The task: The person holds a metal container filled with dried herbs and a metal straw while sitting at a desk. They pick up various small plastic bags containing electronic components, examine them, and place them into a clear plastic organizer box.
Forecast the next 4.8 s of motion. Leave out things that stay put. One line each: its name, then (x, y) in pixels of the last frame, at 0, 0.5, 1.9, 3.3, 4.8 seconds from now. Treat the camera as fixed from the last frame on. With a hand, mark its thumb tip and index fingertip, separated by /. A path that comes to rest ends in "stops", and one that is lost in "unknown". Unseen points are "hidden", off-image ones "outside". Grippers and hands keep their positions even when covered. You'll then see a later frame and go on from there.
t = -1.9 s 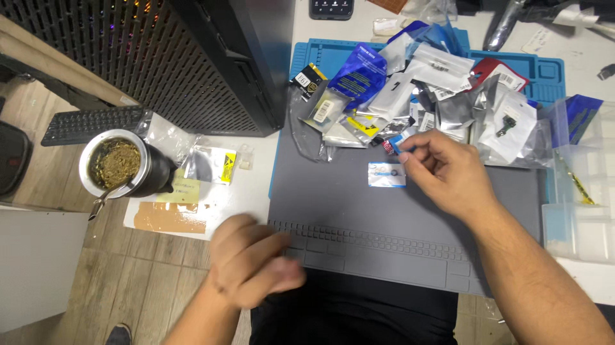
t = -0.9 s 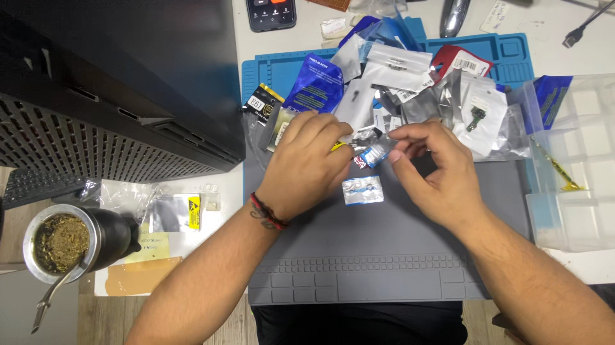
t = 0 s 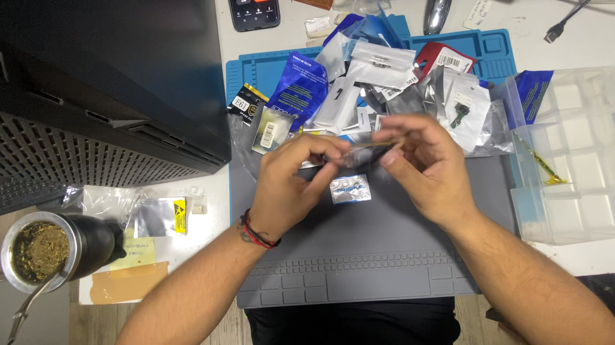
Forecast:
left hand: (343, 160)/(342, 157) (328, 161)/(344, 136) (340, 171)/(335, 182) (343, 159)/(345, 151) (351, 165)/(350, 161)
right hand: (383, 153)/(383, 119) (380, 159)/(385, 134) (449, 146)/(366, 125) (380, 148)/(376, 149) (372, 165)/(373, 143)

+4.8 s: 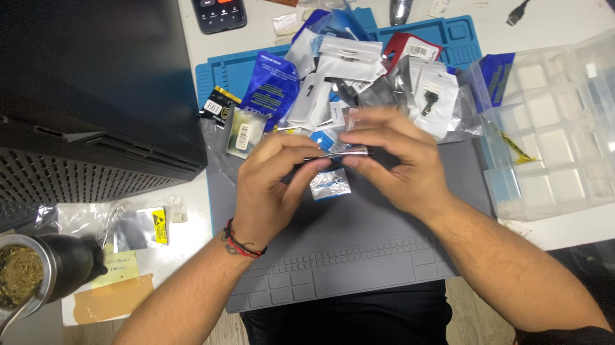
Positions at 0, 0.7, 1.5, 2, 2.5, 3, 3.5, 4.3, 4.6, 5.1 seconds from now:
black and yellow E61 spare parts bag: (338, 155) (339, 160) (549, 58) (534, 61) (531, 63) (525, 68) stops
black and yellow E61 spare parts bag: (220, 105) (220, 105) (220, 105) (220, 105) (220, 105) (220, 105) (220, 105) (220, 105) (214, 117) (223, 110)
silver antistatic bag with barcode and yellow caution label: (245, 133) (245, 133) (245, 133) (245, 133) (245, 133) (245, 133) (245, 133) (261, 119) (255, 125) (244, 134)
small blue, white and red packet: (324, 141) (324, 141) (324, 141) (324, 141) (324, 141) (324, 141) (318, 147) (306, 155) stops
left hand: (324, 160)/(323, 156) (321, 167)/(329, 152) (342, 196)/(339, 182) (340, 196)/(338, 184) (340, 197)/(335, 187) (351, 225)/(339, 213) (270, 131)/(214, 99) (299, 159)/(270, 138) (298, 154)/(272, 148) (289, 149)/(267, 141)
right hand: (345, 158)/(344, 136) (358, 157)/(354, 146) (589, 38)/(565, 38) (544, 55)/(542, 48) (540, 48)/(537, 31) (464, 103)/(475, 74) (332, 148)/(330, 141) (292, 134)/(287, 117) (226, 107)/(185, 98) (224, 103)/(217, 103)

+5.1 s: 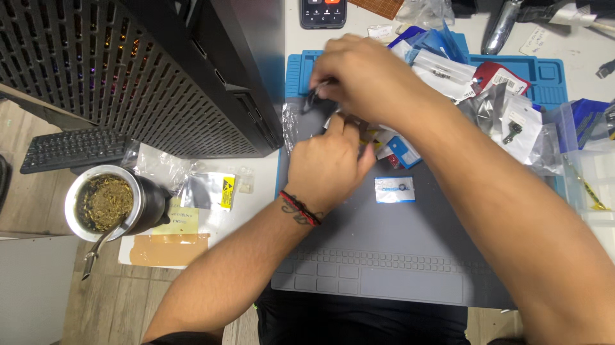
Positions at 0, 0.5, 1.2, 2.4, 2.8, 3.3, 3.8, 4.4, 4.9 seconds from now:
black and yellow E61 spare parts bag: (317, 98) (419, 152) (417, 150) (425, 159) (412, 155) (408, 152) (411, 151) (421, 156) (433, 151)
silver antistatic bag with barcode and yellow caution label: (336, 122) (368, 105) stops
left hand: (369, 146)/(348, 134) (379, 128)/(393, 122) (400, 146)/(402, 125) (403, 143)/(413, 138) (412, 177)/(408, 134) (403, 165)/(398, 134) (405, 153)/(405, 138) (414, 158)/(414, 152) (409, 157)/(417, 151)
right hand: (322, 91)/(317, 89) (443, 150)/(432, 164) (432, 156)/(445, 113) (435, 157)/(443, 165) (424, 167)/(430, 174) (428, 154)/(431, 154) (425, 157)/(434, 141) (441, 149)/(455, 131) (441, 150)/(453, 120)

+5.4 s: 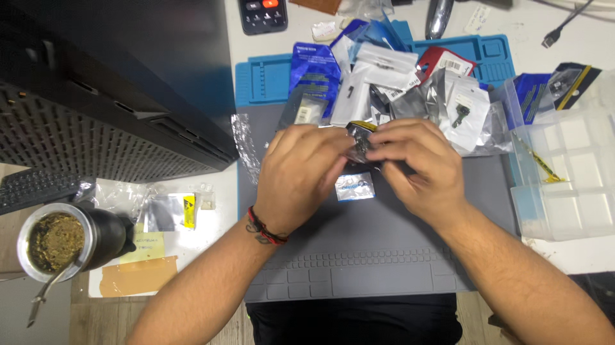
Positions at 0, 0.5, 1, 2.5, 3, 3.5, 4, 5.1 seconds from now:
black and yellow E61 spare parts bag: (361, 142) (362, 138) (375, 143) (572, 81) stops
silver antistatic bag with barcode and yellow caution label: (304, 109) (304, 109) (304, 109) (304, 109) (304, 109) (304, 109) (306, 117) (344, 161)
left hand: (346, 153)/(350, 143) (339, 145)/(330, 112) (349, 155)/(341, 114) (351, 155)/(350, 144) (306, 131)/(305, 116) (284, 124)/(279, 96) (292, 126)/(285, 126) (329, 134)/(323, 119)
right hand: (379, 150)/(368, 156) (386, 143)/(374, 150) (395, 140)/(401, 120) (558, 93)/(571, 66) (531, 98)/(572, 40) (347, 156)/(352, 120) (358, 157)/(359, 127) (361, 165)/(372, 175)

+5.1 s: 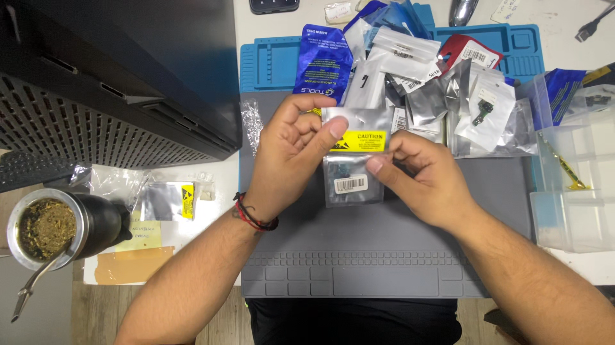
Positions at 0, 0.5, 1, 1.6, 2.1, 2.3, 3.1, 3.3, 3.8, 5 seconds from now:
silver antistatic bag with barcode and yellow caution label: (355, 156) (367, 158) (367, 155) (371, 155) (372, 154) (375, 155) (377, 159) (375, 155) (368, 147) outside
left hand: (340, 127)/(335, 110) (350, 144)/(346, 146) (350, 145)/(338, 124) (351, 143)/(342, 111) (349, 141)/(339, 109) (353, 144)/(345, 112) (337, 141)/(364, 135) (360, 148)/(368, 133) (355, 147)/(352, 125) (312, 142)/(336, 125)
right hand: (373, 162)/(384, 172) (390, 150)/(393, 169) (390, 146)/(390, 169) (394, 140)/(397, 171) (396, 136)/(397, 171) (400, 134)/(401, 169) (422, 145)/(384, 134) (381, 154)/(390, 108) (385, 149)/(385, 130) outside

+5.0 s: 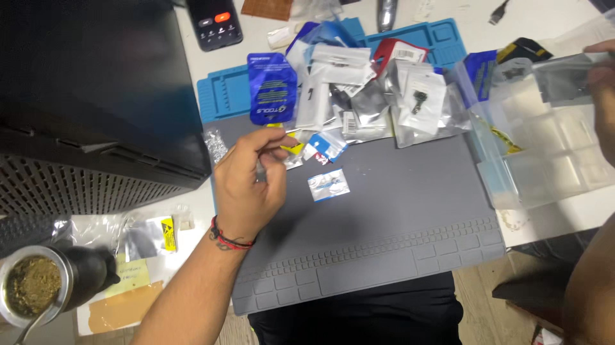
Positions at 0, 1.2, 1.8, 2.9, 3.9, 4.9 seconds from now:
silver antistatic bag with barcode and yellow caution label: (567, 80) (554, 77) (532, 87) (497, 89) stops
blue Tools pouch with barcode: (272, 88) (272, 88) (272, 88) (272, 88) (263, 82) (312, 135)
left hand: (264, 153)/(280, 134) (275, 156)/(293, 141) (273, 157)/(296, 144) (305, 162)/(257, 107) (286, 133)/(260, 99) (295, 142)/(281, 113)
right hand: (597, 73)/(588, 54) (538, 86)/(545, 73) (539, 88)/(540, 73) (316, 145)/(300, 104) (323, 135)/(319, 91) (346, 116)/(335, 138)

